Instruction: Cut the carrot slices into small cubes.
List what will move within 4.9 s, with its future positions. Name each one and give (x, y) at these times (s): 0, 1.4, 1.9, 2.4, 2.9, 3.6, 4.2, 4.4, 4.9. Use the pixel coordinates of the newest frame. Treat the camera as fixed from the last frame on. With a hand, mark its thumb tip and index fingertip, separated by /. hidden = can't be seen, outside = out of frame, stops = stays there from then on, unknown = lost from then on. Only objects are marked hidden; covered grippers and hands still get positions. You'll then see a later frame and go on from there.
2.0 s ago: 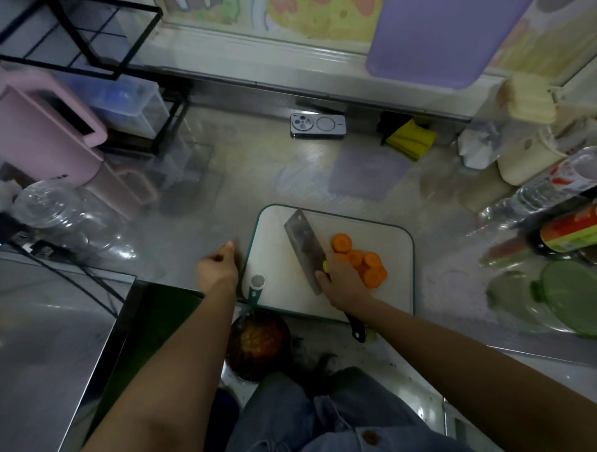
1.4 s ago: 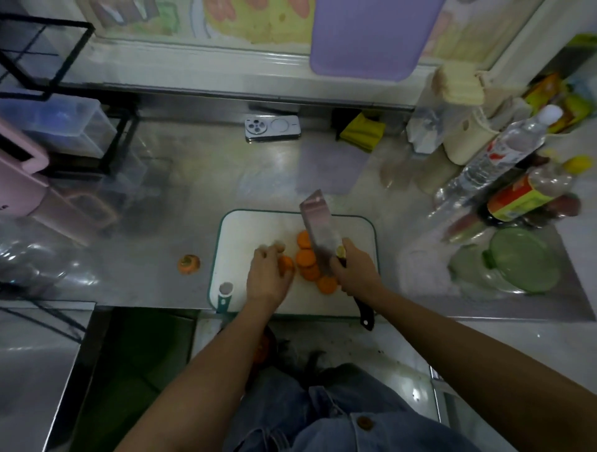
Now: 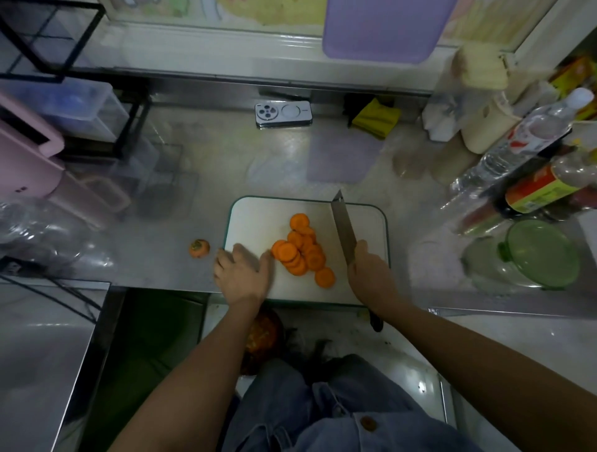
cleaver with black handle: (351, 250) (303, 251) (352, 252) (368, 247) (363, 247) (370, 259) (370, 251) (367, 256) (368, 261)
pile of round carrot slices: (301, 252) (279, 251) (288, 249) (272, 247) stops
small stack of carrot slices: hidden hidden hidden (323, 241) (329, 250) (344, 255) (345, 258) stops
left hand: (266, 252)/(233, 245) (263, 268)/(246, 254) (282, 252)/(283, 241) (328, 242)/(320, 237) (333, 256)/(331, 253) (340, 259)/(335, 254) (342, 255)/(332, 258) stops
right hand: (353, 259)/(357, 251) (307, 263)/(309, 248) (356, 256)/(357, 255) (372, 256)/(372, 253) (366, 256)/(368, 248) (372, 271)/(375, 261) (372, 256)/(374, 247) (369, 263)/(372, 253) (372, 269)/(372, 254)

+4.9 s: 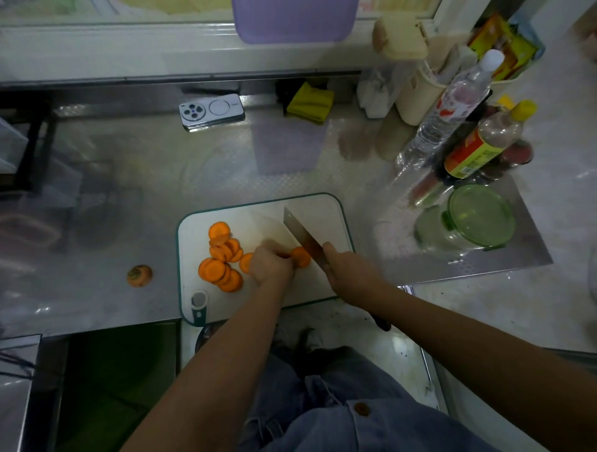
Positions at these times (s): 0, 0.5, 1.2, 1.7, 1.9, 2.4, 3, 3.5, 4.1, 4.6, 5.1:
cleaver with black handle: (320, 255) (315, 248) (309, 248) (314, 254) (309, 252) (311, 251) (309, 248) (312, 260) (308, 254) (305, 254) (310, 259)
right hand: (325, 262)/(323, 247) (319, 254)/(321, 245) (314, 256)/(313, 241) (320, 261)/(317, 247) (316, 262)/(314, 246) (315, 257)/(315, 243) (311, 257)/(314, 246) (319, 266)/(313, 240) (312, 261)/(311, 247) (309, 262)/(310, 246) (314, 267)/(311, 240)

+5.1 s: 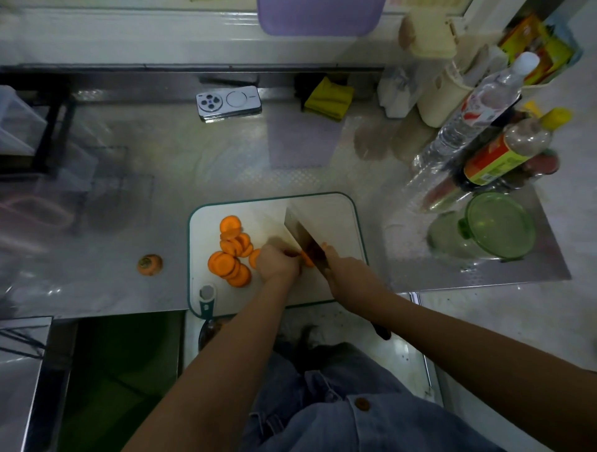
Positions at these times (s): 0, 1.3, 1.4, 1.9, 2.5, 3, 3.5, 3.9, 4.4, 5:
cleaver with black handle: (321, 259) (311, 255) (313, 250) (363, 244) (358, 245) (352, 248) (354, 251) (352, 247) (346, 252) (343, 242)
small stack of carrot slices: (309, 257) (306, 260) (305, 261) (323, 263) (321, 252) (321, 253) (324, 248) stops
left hand: (300, 257)/(296, 259) (300, 256)/(297, 258) (301, 255)/(298, 258) (302, 268)/(334, 243) (324, 254)/(314, 231) (322, 257)/(316, 249) (318, 248)/(318, 237) (329, 243)/(321, 240) (323, 242)/(317, 240) (319, 244)/(319, 245)
right hand: (324, 267)/(322, 240) (316, 263)/(317, 250) (316, 256)/(320, 245) (361, 246)/(362, 243) (359, 250)/(359, 237) (354, 255)/(356, 250) (355, 256)/(358, 249) (354, 255)/(357, 248) (349, 259)/(352, 252) (345, 249)/(349, 241)

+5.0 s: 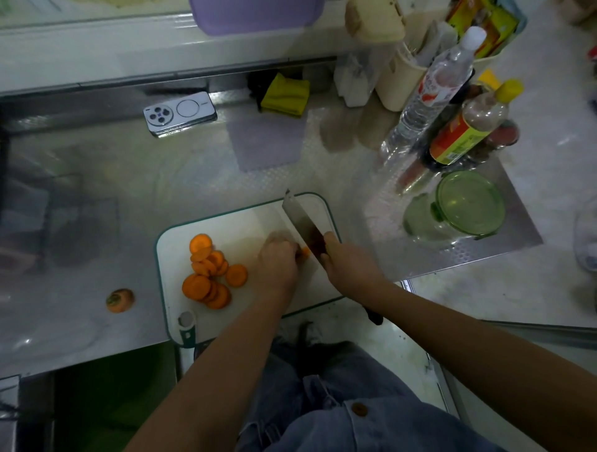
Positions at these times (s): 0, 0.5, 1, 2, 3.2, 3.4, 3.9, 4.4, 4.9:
cleaver with black handle: (319, 245) (314, 246) (318, 252) (309, 252) (307, 245) (309, 251) (303, 248) (307, 259) (305, 252)
small stack of carrot slices: (304, 253) (302, 254) (302, 254) (299, 256) (295, 258) stops
left hand: (296, 249)/(296, 250) (298, 247)/(298, 249) (298, 250)/(299, 249) (300, 249)/(296, 252) (294, 273)/(286, 267) (290, 276)/(281, 270) (290, 275)/(284, 271) (287, 265)/(282, 267) (287, 273)/(279, 268)
right hand: (322, 252)/(325, 243) (319, 255)/(322, 247) (322, 260)/(324, 252) (317, 263)/(314, 247) (310, 255)/(314, 244) (313, 262)/(315, 250) (308, 258)/(310, 243) (314, 269)/(313, 244) (309, 262)/(310, 244)

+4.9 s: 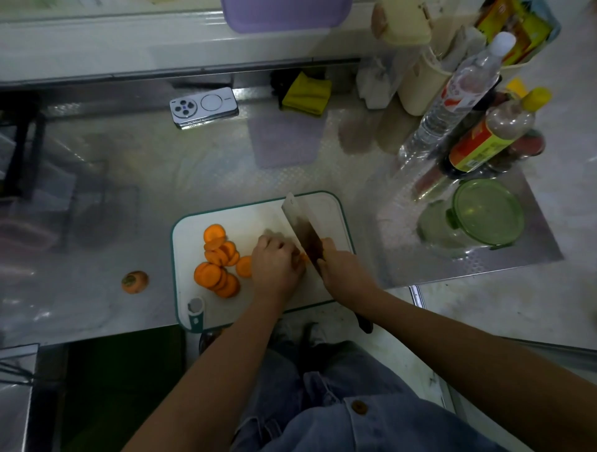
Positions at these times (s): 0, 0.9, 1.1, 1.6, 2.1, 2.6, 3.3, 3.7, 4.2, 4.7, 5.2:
cleaver with black handle: (315, 249) (317, 246) (316, 250) (311, 257) (303, 244) (301, 260) (302, 260) (298, 252) (299, 261) (325, 230) (357, 231)
small stack of carrot slices: (303, 257) (301, 254) (291, 264) (294, 262) (294, 262) (292, 264) (291, 263) (291, 263) (300, 255) (303, 251) (310, 245)
left hand: (296, 269)/(289, 263) (299, 261)/(291, 251) (282, 280)/(283, 256) (291, 271)/(281, 267) (288, 273)/(283, 272) (287, 274)/(283, 272) (284, 271)/(282, 269) (283, 275)/(280, 272) (282, 276)/(278, 277) (291, 264)/(284, 252) (332, 242)/(329, 238)
right hand: (318, 259)/(321, 242) (319, 256)/(324, 248) (318, 259)/(322, 244) (313, 269)/(316, 235) (307, 255)/(311, 241) (309, 270)/(304, 246) (306, 268)/(304, 247) (301, 260)/(305, 247) (304, 272)/(303, 249) (327, 237)/(330, 233) (358, 235)/(357, 229)

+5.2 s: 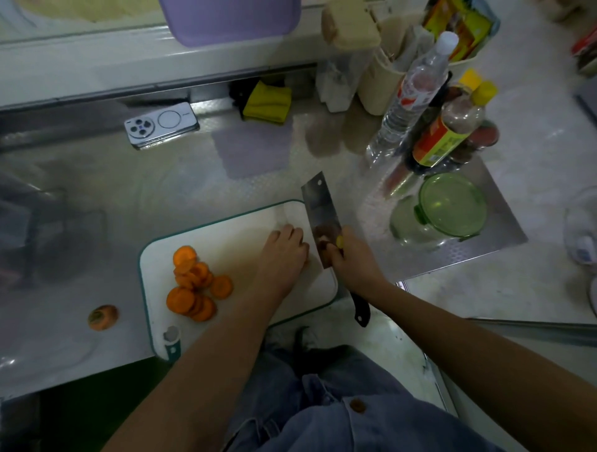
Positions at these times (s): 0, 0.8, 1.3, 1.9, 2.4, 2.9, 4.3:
cleaver with black handle: (328, 238) (326, 244) (315, 252) (289, 272) (295, 261) (283, 265) (271, 255)
small stack of carrot slices: (284, 257) (294, 245) (274, 254) (242, 258) (268, 270) (264, 270) (263, 270)
left hand: (305, 251)/(303, 247) (288, 254)/(292, 244) (261, 236)/(265, 237) (242, 263)/(240, 261) (266, 280)/(257, 257) (263, 278)/(252, 260) (257, 277)/(251, 272)
right hand: (330, 242)/(328, 236) (326, 249)/(329, 242) (315, 256)/(316, 249) (292, 279)/(297, 264) (298, 266)/(302, 256) (286, 275)/(286, 245) (275, 266)/(277, 244)

